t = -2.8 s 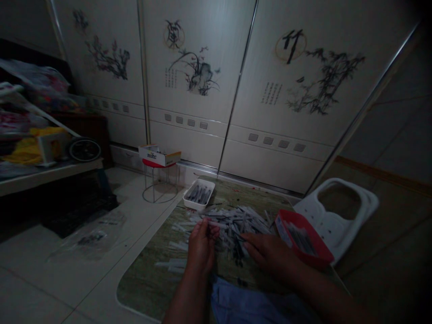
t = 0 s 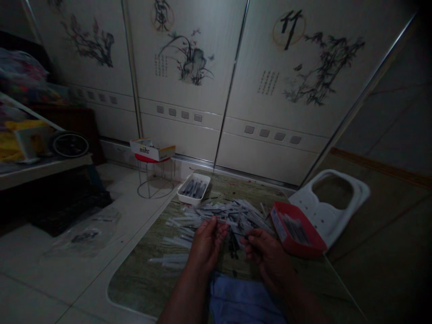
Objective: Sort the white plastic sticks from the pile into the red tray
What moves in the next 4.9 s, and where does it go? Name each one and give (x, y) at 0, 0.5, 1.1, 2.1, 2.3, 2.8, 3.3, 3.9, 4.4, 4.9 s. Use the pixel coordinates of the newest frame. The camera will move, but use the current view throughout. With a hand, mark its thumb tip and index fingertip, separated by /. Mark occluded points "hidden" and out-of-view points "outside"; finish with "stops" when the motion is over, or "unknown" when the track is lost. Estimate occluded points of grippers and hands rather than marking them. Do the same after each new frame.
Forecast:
white translucent plastic stick: (220, 221) (224, 224) (225, 224) (226, 224) (226, 224) (228, 227) stops
left hand: (217, 218)/(217, 219) (220, 219)/(220, 221) (220, 219)/(220, 222) (221, 219)/(220, 222) (222, 219)/(220, 222) (225, 220)/(223, 224) (225, 220)/(223, 224) (226, 220)/(224, 224) (230, 223)/(228, 223) (230, 224)/(228, 225)
right hand: (249, 237)/(249, 236) (244, 231)/(245, 231) (243, 230)/(244, 230) (242, 229)/(243, 229) (243, 228)/(243, 230) (248, 225)/(246, 243) (246, 230)/(247, 244) (243, 234)/(241, 237) (241, 231)/(238, 234) (244, 233)/(241, 236)

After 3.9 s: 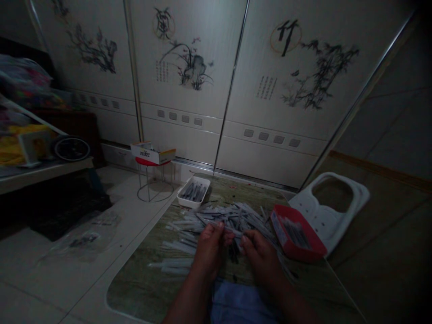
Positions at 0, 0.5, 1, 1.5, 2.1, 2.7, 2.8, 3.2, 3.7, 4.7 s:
left hand: (226, 224)/(223, 228) (230, 227)/(228, 227) (230, 228)/(227, 229) (233, 230)/(230, 231) (231, 228)/(229, 231) (230, 229)/(227, 231) (230, 229)/(227, 231) (231, 229)/(228, 232) (235, 231)/(232, 233) (234, 231)/(233, 234)
right hand: (243, 238)/(241, 241) (241, 235)/(238, 238) (244, 237)/(241, 240) (245, 236)/(246, 247) (248, 236)/(243, 243) (243, 239)/(238, 236) (242, 239)/(238, 236) (244, 239)/(242, 237) (246, 237)/(249, 250) (247, 236)/(246, 250)

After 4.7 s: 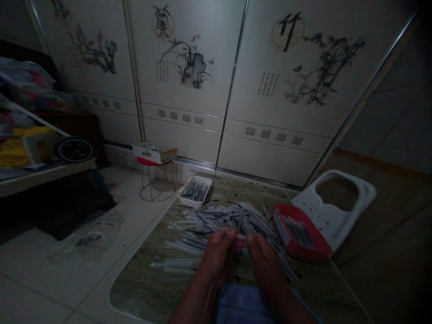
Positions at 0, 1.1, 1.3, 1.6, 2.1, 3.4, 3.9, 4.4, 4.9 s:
right hand: (249, 236)/(249, 251) (245, 239)/(241, 238) (245, 240)/(242, 239) (246, 240)/(242, 240) (247, 241)/(243, 234) (244, 241)/(244, 253) stops

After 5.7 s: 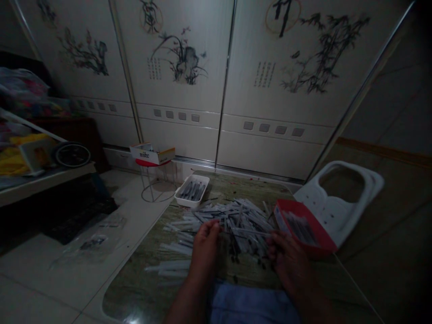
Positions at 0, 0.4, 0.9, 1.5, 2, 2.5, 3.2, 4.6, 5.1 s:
white translucent plastic stick: (250, 233) (258, 235) (266, 230) (269, 231) (269, 230) (263, 227) (257, 224) (256, 225) (256, 229)
thin dark pen refill: hidden (274, 216) (278, 214) (283, 213) (285, 212) (285, 211) (282, 213) (281, 213) hidden
left hand: (219, 224)/(219, 223) (218, 226)/(217, 223) (228, 231)/(228, 224) (230, 224)/(232, 219) (240, 218)/(237, 213) (240, 216)/(234, 218) (243, 217)/(237, 216) (242, 212)/(235, 209) (253, 213)/(241, 206)
right hand: (271, 234)/(273, 235) (277, 227)/(277, 232) (288, 226)/(285, 231) (291, 226)/(288, 231) (291, 225)/(287, 231) (287, 225)/(280, 230) (277, 226)/(273, 231) (282, 225)/(265, 225) (266, 243)/(259, 240)

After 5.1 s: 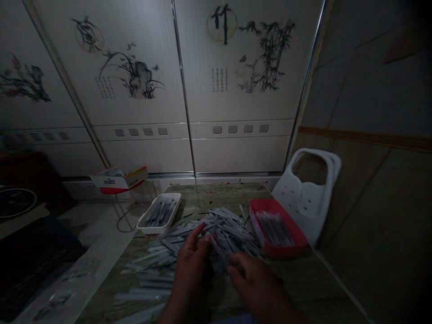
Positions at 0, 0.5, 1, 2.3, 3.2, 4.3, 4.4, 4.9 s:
white translucent plastic stick: (219, 251) (276, 215) (277, 219) hidden hidden hidden hidden hidden
thin dark pen refill: hidden hidden hidden (251, 236) (235, 244) (257, 234) stops
left hand: (211, 234)/(205, 225) (203, 232)/(200, 227) (200, 231)/(198, 227) (198, 231)/(197, 229) (206, 236)/(206, 234) (225, 267)/(227, 271) stops
right hand: (231, 266)/(225, 263) (281, 223)/(282, 229) (291, 226)/(288, 226) (254, 239)/(254, 243) (241, 249)/(240, 256) (256, 236)/(254, 236) stops

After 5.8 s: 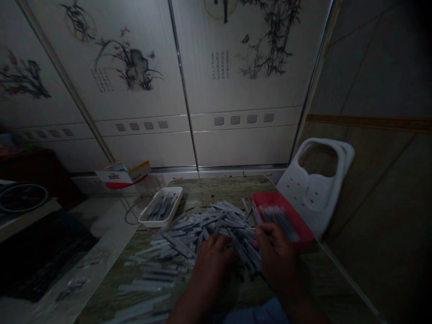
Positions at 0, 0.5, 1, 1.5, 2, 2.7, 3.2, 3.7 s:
thin dark pen refill: (260, 229) (245, 229) (245, 231) (234, 232) (218, 241) (218, 239) (225, 243) (232, 245)
left hand: (233, 261)/(239, 261) (216, 237)/(215, 233) (214, 238)/(216, 226) (222, 249)/(226, 232) (219, 245)/(222, 236) (219, 245)/(223, 236) (226, 249)/(231, 243) (229, 252)/(234, 247)
right hand: (258, 229)/(257, 232) (265, 228)/(263, 235) (268, 228)/(266, 234) (246, 236)/(240, 234) (250, 264)/(243, 266) (242, 269)/(238, 272) (239, 242)/(237, 242) (238, 248)/(236, 244)

